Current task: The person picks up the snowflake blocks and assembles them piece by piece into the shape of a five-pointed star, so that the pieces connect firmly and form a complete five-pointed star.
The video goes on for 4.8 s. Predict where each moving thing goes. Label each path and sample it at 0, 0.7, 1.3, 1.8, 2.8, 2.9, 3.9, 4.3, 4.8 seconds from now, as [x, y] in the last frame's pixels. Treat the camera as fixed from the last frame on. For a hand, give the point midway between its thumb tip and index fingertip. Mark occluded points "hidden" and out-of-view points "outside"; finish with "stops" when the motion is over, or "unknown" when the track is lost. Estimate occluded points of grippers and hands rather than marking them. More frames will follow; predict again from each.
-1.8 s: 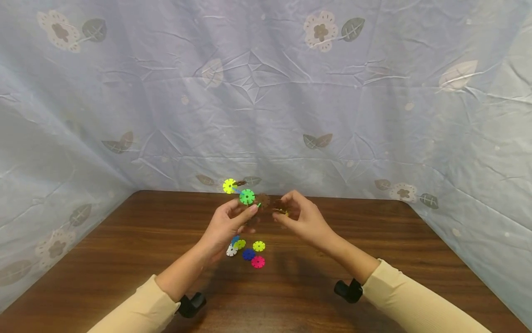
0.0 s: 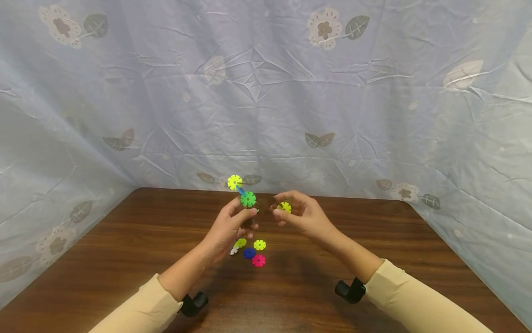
green, blue, yellow and brown snowflake block assembly: [248, 199] [245, 201] [243, 201] [244, 199] [245, 190] [245, 185] [246, 175] [240, 173] [238, 172]
brown and yellow snowflake block cluster: [283, 207] [277, 211] [275, 210] [276, 210] [268, 215] [268, 212] [260, 210] [254, 207] [253, 204]
left hand: [255, 207] [254, 207] [252, 208] [253, 207] [247, 196] [245, 192] [258, 195] [252, 195] [252, 193]
right hand: [274, 205] [271, 206] [267, 207] [267, 207] [268, 204] [268, 200] [260, 198] [262, 212] [258, 262]

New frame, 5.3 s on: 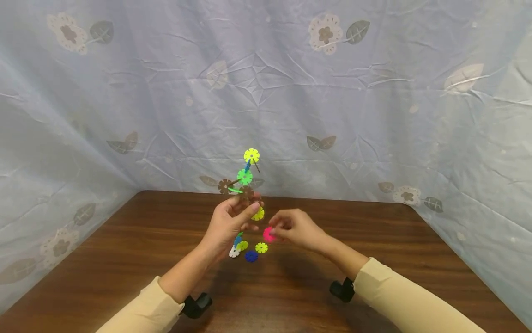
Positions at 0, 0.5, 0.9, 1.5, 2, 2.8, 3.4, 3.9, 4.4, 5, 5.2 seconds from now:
green, blue, yellow and brown snowflake block assembly: [244, 177] [257, 181] [261, 181] [261, 185] [250, 182] [230, 174] [233, 175] [233, 175] [235, 176] stops
brown and yellow snowflake block cluster: [258, 212] [264, 219] [265, 220] [263, 224] [258, 217] [241, 210] [244, 211] stops
pink snowflake block: [269, 234] [277, 197] [276, 199] [272, 203] [267, 198] [248, 191] [250, 192] [250, 193] [253, 194] stops
white, blue and yellow snowflake block cluster: [238, 246] [238, 246] [238, 246] [238, 246] [238, 246] [238, 246] [232, 250] [235, 246] [253, 233] [263, 223] [268, 217]
left hand: [258, 200] [266, 204] [267, 205] [266, 208] [260, 201] [244, 197] [246, 197] [246, 197] [248, 198] stops
right hand: [269, 231] [280, 195] [277, 197] [273, 200] [268, 195] [242, 236] [229, 253] [230, 250] [244, 237] [255, 223] [260, 218]

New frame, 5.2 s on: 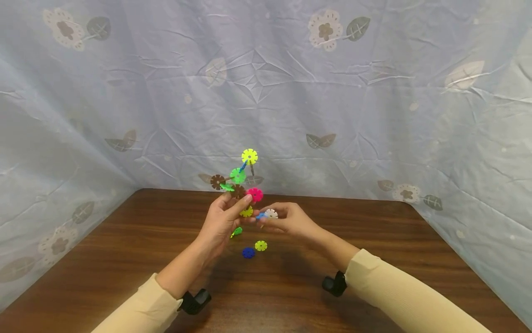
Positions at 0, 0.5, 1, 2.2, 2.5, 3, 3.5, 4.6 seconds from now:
green, blue, yellow and brown snowflake block assembly: [238, 176] [243, 176] [256, 180] [263, 183] [263, 183] [265, 185] [271, 176] [256, 175]
brown and yellow snowflake block cluster: [246, 211] [244, 213] [252, 219] [254, 220] [252, 220] [246, 217] [241, 197] [226, 195]
pink snowflake block: [255, 195] [257, 196] [266, 203] [269, 204] [267, 204] [265, 206] [264, 195] [247, 196]
white, blue and yellow snowflake block cluster: [267, 216] [285, 201] [286, 203] [285, 204] [284, 204] [280, 212] [279, 205] [263, 205]
left hand: [249, 195] [251, 195] [261, 200] [265, 201] [263, 200] [261, 200] [257, 196] [263, 198]
right hand: [259, 217] [278, 198] [284, 198] [281, 201] [280, 202] [278, 205] [279, 197] [272, 200]

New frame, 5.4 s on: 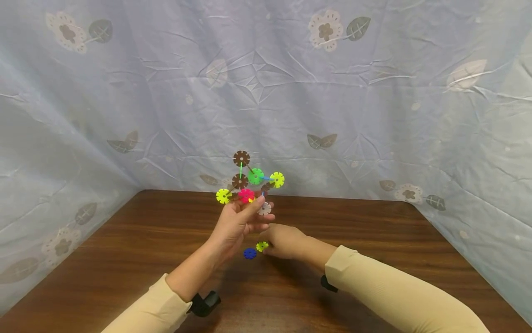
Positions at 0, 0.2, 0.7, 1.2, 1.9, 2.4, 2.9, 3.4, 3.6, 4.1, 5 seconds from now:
green, blue, yellow and brown snowflake block assembly: [255, 177] [256, 177] [258, 178] [273, 182] [278, 180] [277, 181] [277, 183] [274, 182] [271, 183] [273, 181] [269, 185]
brown and yellow snowflake block cluster: [226, 195] [227, 196] [228, 196] [240, 195] [244, 197] [244, 197] [245, 196] [240, 195] [236, 194] [238, 190] [235, 193]
pink snowflake block: [246, 196] [247, 197] [248, 197] [259, 201] [263, 204] [262, 204] [262, 205] [259, 204] [255, 204] stops
white, blue and yellow snowflake block cluster: [263, 205] [264, 207] [264, 208] [272, 217] [273, 222] [272, 223] [269, 225] [268, 223] [263, 222] stops
yellow snowflake block: [262, 246] [263, 247] [275, 236] [282, 220] [287, 204] [284, 205] [281, 209] [277, 206] [273, 205] stops
left hand: [263, 201] [263, 202] [264, 201] [275, 207] [278, 216] [277, 216] [277, 219] [272, 216] [269, 215] [267, 213] [265, 204]
right hand: [261, 247] [261, 248] [273, 233] [277, 213] [286, 203] [284, 203] [280, 208] [279, 207] [280, 204] [282, 192] [277, 197]

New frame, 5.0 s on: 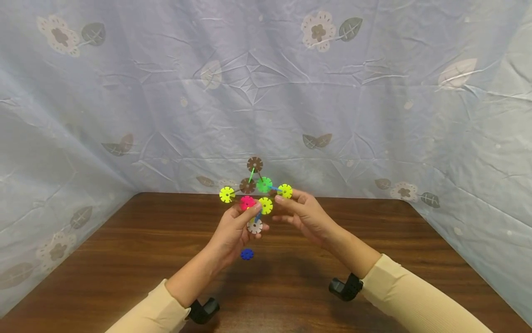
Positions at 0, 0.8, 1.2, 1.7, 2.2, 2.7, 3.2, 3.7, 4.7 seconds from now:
green, blue, yellow and brown snowflake block assembly: [264, 185] [246, 181] [233, 180] [236, 180] [236, 180] [245, 180] [256, 180] [262, 182] [268, 184]
brown and yellow snowflake block cluster: [230, 194] [211, 189] [198, 188] [200, 187] [200, 188] [210, 186] [222, 186] [228, 188] [232, 190]
pink snowflake block: [248, 203] [230, 197] [216, 196] [220, 196] [220, 195] [229, 195] [240, 195] [244, 199] [249, 203]
white, blue and yellow snowflake block cluster: [255, 223] [238, 215] [226, 213] [227, 214] [228, 214] [236, 213] [247, 215] [250, 219] [252, 223]
yellow snowflake block: [265, 205] [247, 197] [235, 195] [238, 196] [238, 196] [247, 196] [258, 198] [262, 203] [266, 209]
green and yellow snowflake block cluster: hidden [233, 233] [233, 233] [225, 234] [233, 230] [263, 220] [293, 212] [286, 213] [285, 206]
left hand: [260, 204] [242, 196] [230, 195] [232, 197] [232, 196] [242, 195] [254, 197] [258, 201] [261, 206]
right hand: [272, 197] [260, 189] [244, 221] [225, 238] [226, 233] [256, 222] [283, 213] [280, 208] [282, 205]

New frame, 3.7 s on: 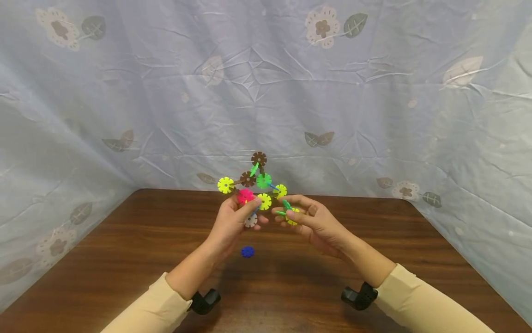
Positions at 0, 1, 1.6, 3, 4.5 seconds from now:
green and yellow snowflake block cluster: [288, 213] [287, 206] [286, 206] [279, 206] [281, 212]
right hand: [282, 207] [284, 204] [283, 196] [278, 196] [278, 190]

